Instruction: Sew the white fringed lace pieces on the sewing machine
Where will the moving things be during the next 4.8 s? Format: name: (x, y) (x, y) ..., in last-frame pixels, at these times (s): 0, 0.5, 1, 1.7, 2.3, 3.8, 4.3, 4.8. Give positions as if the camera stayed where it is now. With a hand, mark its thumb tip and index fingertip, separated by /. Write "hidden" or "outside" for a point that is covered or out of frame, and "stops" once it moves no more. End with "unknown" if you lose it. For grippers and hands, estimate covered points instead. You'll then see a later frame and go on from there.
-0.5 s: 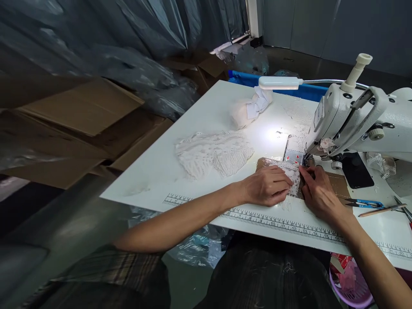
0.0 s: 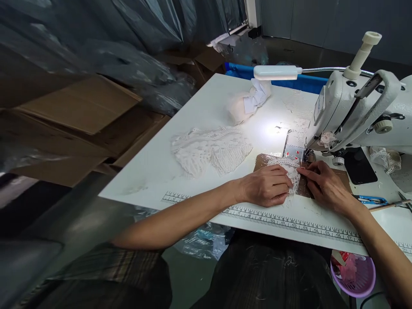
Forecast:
white fringed lace piece: (288, 173) (287, 173) (288, 172) (290, 176) (284, 177) (285, 177) (287, 183) (290, 179)
left hand: (289, 191)/(286, 194) (290, 194)/(286, 196) (289, 195)/(287, 198) (289, 192)/(295, 171) (285, 157)/(278, 160) (291, 158)/(291, 154) (297, 175)/(296, 168) (299, 171)/(301, 161)
right hand: (307, 178)/(295, 170) (309, 187)/(293, 181) (308, 186)/(293, 181) (308, 186)/(294, 181) (309, 186)/(294, 181) (309, 185)/(294, 180) (309, 185)/(292, 179) (308, 181)/(298, 172)

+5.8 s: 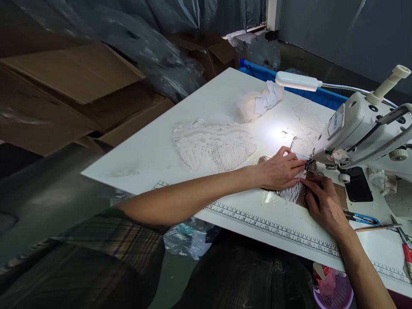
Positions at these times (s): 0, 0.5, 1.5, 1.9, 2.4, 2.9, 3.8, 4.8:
white fringed lace piece: (291, 186) (292, 185) (297, 177) (300, 177) (298, 176) (300, 175) (300, 176) (299, 171)
left hand: (300, 179)/(304, 172) (301, 177)/(303, 174) (295, 187)/(294, 185) (292, 187)/(290, 186) (302, 184)/(301, 180) (299, 182)/(298, 186) (299, 188)/(295, 190) (300, 182)/(296, 185)
right hand: (308, 190)/(298, 179) (309, 190)/(300, 180) (321, 187)/(318, 173) (320, 186)/(313, 180) (301, 186)/(302, 186) (304, 198)/(298, 192) (313, 186)/(302, 175) (309, 185)/(301, 174)

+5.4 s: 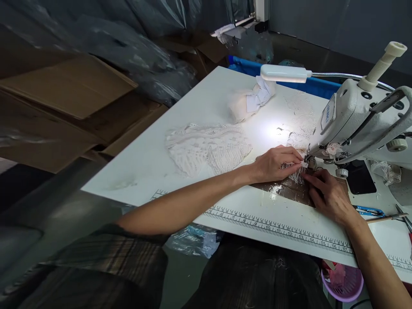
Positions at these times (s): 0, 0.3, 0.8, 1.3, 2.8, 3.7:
white fringed lace piece: (296, 170) (300, 167) (299, 168) (299, 166) (297, 152) (297, 145)
left hand: (302, 166)/(302, 168) (301, 173)/(300, 177) (300, 176)/(297, 178) (298, 177)/(295, 182) (297, 186)/(298, 171) (299, 185)/(303, 164)
right hand: (311, 186)/(299, 176) (310, 190)/(295, 184) (312, 183)/(303, 170) stops

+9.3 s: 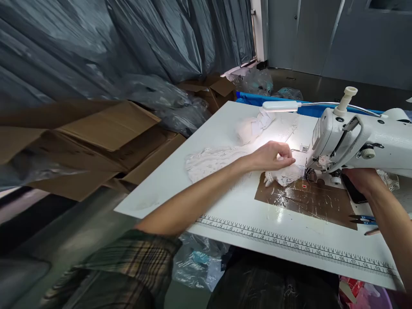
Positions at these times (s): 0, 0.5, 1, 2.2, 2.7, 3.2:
white fringed lace piece: (284, 174) (283, 173) (281, 179) (283, 184) stops
blue thread snips: (364, 220) (364, 220) (359, 217) (307, 172) (306, 171) (313, 176)
left hand: (294, 161)/(278, 164) (300, 167)/(299, 165) (300, 173)/(306, 165) (301, 177)/(307, 161) (300, 175)/(305, 158) (295, 173)/(307, 158)
right hand: (340, 154)/(334, 155) (385, 235)/(376, 221) (371, 229)/(365, 215) (307, 172)/(307, 185) (303, 171)/(308, 184) (314, 178)/(318, 195)

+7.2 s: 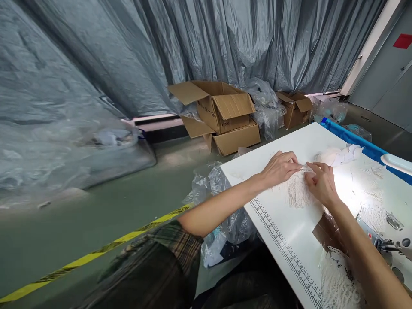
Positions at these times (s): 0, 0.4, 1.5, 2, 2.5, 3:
white fringed lace piece: (339, 282) (339, 282) (339, 282) (345, 291) outside (357, 269)
left hand: (299, 168)/(301, 168) (300, 172)/(298, 175) (298, 169)/(306, 167) (363, 272)/(349, 261) outside (360, 241)/(357, 235)
right hand: (307, 173)/(305, 163) (307, 180)/(303, 180) outside (388, 306)/(381, 297) outside (404, 282)/(397, 280)

